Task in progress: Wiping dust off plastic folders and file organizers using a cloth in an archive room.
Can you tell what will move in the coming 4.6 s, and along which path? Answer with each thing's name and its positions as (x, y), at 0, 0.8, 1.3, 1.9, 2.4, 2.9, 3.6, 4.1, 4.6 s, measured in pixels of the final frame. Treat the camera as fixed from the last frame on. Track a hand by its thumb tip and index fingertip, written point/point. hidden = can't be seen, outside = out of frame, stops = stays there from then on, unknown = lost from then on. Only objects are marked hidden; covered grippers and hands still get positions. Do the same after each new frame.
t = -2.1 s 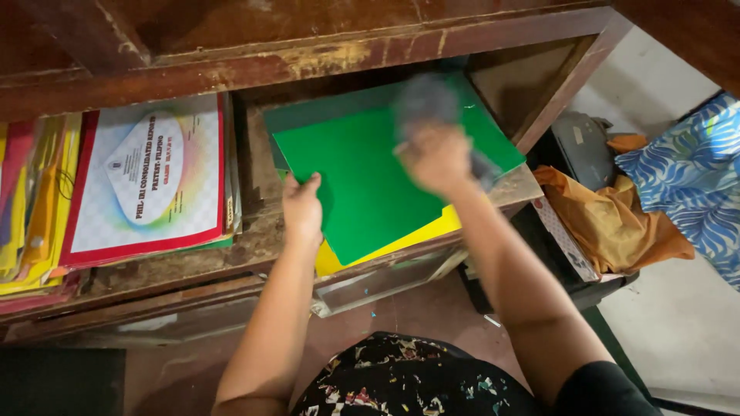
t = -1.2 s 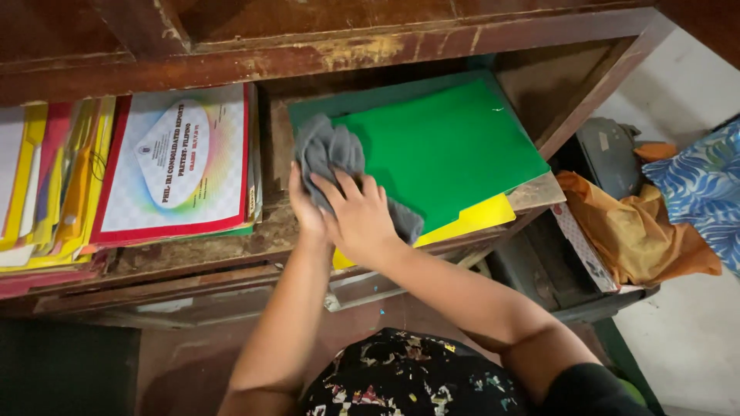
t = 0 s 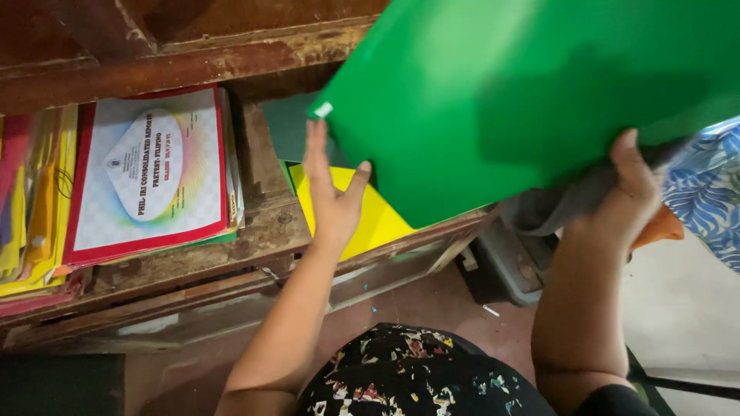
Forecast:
gray cloth: (567, 199) (464, 245) (493, 190) (482, 122) (512, 134) (428, 145) (497, 120) (496, 127) (469, 147)
bright green folder: (526, 92) (419, 158) (398, 150) (371, 133) (372, 131) (379, 134) (412, 168) (406, 157) (387, 150)
left hand: (364, 163)/(322, 123) (419, 246)/(400, 176) (396, 198)/(398, 182) (375, 151)/(383, 155) (366, 147)/(371, 140) (365, 146)/(366, 145) (404, 145)/(399, 152) (368, 140)/(375, 131) (358, 159)/(362, 145)
right hand: (615, 136)/(637, 112) (491, 198)/(488, 193) (494, 164)/(509, 161) (480, 172)/(478, 166) (508, 172)/(506, 157) (451, 183)/(421, 168) (485, 159)/(487, 135) (486, 173)/(478, 148) (489, 178)/(479, 153)

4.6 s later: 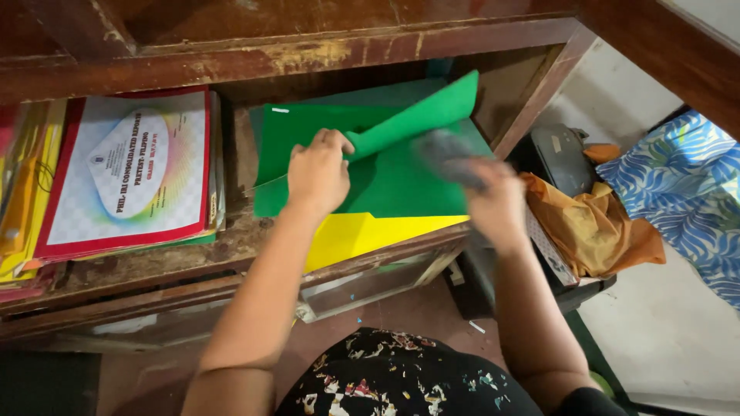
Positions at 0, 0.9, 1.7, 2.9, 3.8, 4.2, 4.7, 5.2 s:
gray cloth: (449, 159) (437, 144) (453, 153) (446, 163) (452, 165) (371, 197) (377, 120) (350, 230)
bright green folder: (370, 159) (372, 160) (360, 131) (336, 147) (331, 145) (334, 147) (328, 146) (339, 143)
left hand: (342, 167)/(346, 154) (376, 190)/(399, 160) (353, 202)/(347, 179) (390, 220)/(369, 183) (357, 164)/(351, 181) (336, 155)/(344, 160) (342, 173)/(346, 177) (346, 178)/(350, 191)
right hand: (467, 190)/(458, 166) (413, 186)/(417, 153) (448, 166)/(468, 139) (434, 203)/(445, 169) (446, 188)/(458, 154) (378, 242)/(346, 222) (369, 155)/(368, 130) (375, 272)/(345, 255)

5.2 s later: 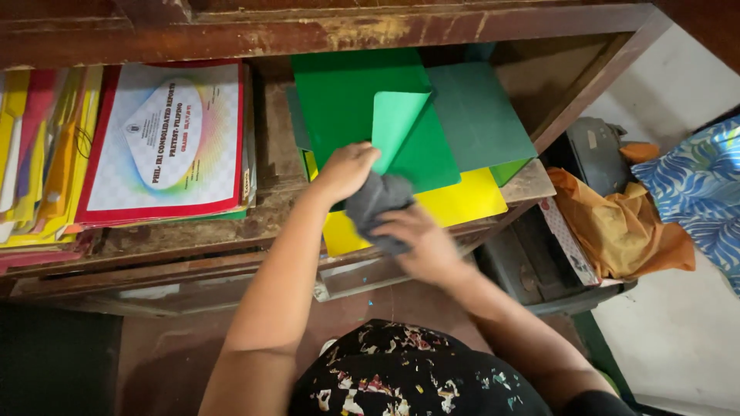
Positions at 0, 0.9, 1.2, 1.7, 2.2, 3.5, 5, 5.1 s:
gray cloth: (379, 208) (494, 139) (493, 147) (502, 170) (444, 244) (280, 257) outside outside
bright green folder: (372, 118) (401, 159) (385, 157) (372, 135) (420, 125) (227, 197) (36, 154) (22, 153)
left hand: (377, 154)/(379, 169) (397, 243)/(407, 165) (395, 210)/(393, 169) (380, 199)/(374, 152) (433, 238)/(423, 184) (142, 281)/(101, 267) outside outside
right hand: (402, 253)/(373, 233) (476, 187)/(466, 151) (505, 185)/(484, 169) (480, 205)/(476, 194) (440, 196)/(442, 192) (274, 257)/(277, 233) outside outside

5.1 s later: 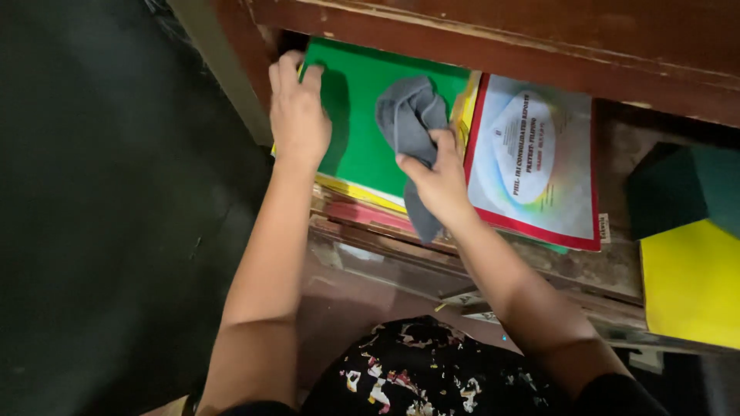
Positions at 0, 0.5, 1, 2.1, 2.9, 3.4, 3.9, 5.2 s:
gray cloth: (413, 136) (344, 142) (354, 156) (450, 232) outside outside outside outside
bright green folder: (372, 118) (363, 122) (383, 141) (345, 116) stops
yellow folder: (696, 281) (696, 281) (696, 281) (696, 281) (696, 281) outside outside outside
left hand: (300, 101)/(317, 71) (307, 136)/(300, 107) (308, 141)/(306, 116) (421, 231)/(430, 194) (665, 333)/(684, 302) (636, 311)/(693, 309) (686, 367)/(737, 364) outside
right hand: (401, 158)/(425, 140) (335, 207)/(325, 144) (371, 223)/(337, 158) (456, 262)/(434, 234) (736, 361)/outside outside outside outside

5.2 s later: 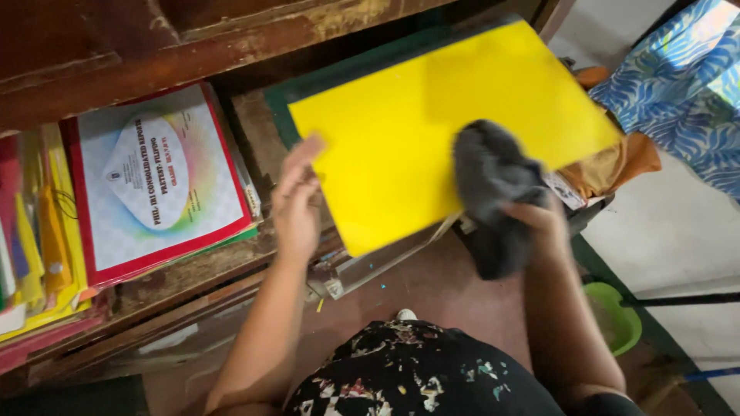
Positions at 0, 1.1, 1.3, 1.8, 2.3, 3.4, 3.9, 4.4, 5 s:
gray cloth: (497, 194) (387, 111) (474, 48) (363, 80) (390, 72) (457, 49) (404, 67) (407, 70) (374, 78)
yellow folder: (445, 133) (408, 119) (400, 125) (402, 123) (402, 128) (403, 132) (407, 127) (409, 133) (417, 129)
left hand: (319, 180)/(316, 146) (340, 163)/(300, 140) (343, 166)/(300, 144) (337, 160)/(293, 139) (340, 162)/(298, 141) (339, 160)/(299, 140) (339, 161)/(297, 142) (343, 165)/(300, 143) (352, 167)/(309, 147)
right hand: (492, 192)/(494, 172) (407, 144)/(394, 126) (458, 78)/(468, 56) (373, 100)/(378, 101) (393, 88)/(391, 87) (430, 57)/(439, 56) (395, 77)/(397, 62) (389, 75)/(395, 67) (359, 91)/(370, 86)

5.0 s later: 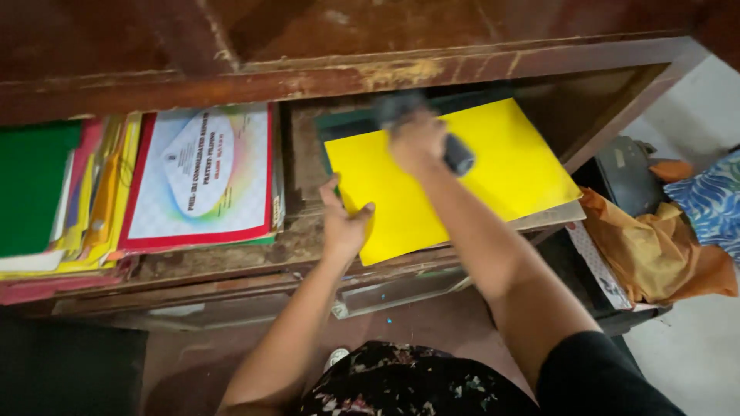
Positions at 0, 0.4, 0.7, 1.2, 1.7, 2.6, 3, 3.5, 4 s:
gray cloth: (416, 121) (338, 124) (472, 118) (346, 208) (469, 164) (465, 148) (457, 152) (482, 118) (475, 134)
yellow folder: (445, 179) (443, 179) (432, 181) (434, 174) (423, 173) (379, 130) (375, 132) stops
left hand: (372, 202)/(337, 173) (368, 204)/(334, 177) (364, 208)/(329, 178) (319, 192)/(333, 187) (353, 196)/(344, 194) (441, 207)/(450, 162) (450, 200)/(449, 166) (429, 196)/(447, 159) (429, 196)/(447, 161)
right hand: (399, 131)/(410, 128) (326, 129)/(340, 123) (448, 118)/(462, 112) (342, 245)/(348, 210) (457, 192)/(470, 176) (469, 174)/(478, 156) (468, 183)/(469, 168) (472, 146)/(481, 126) (470, 169)/(474, 147)

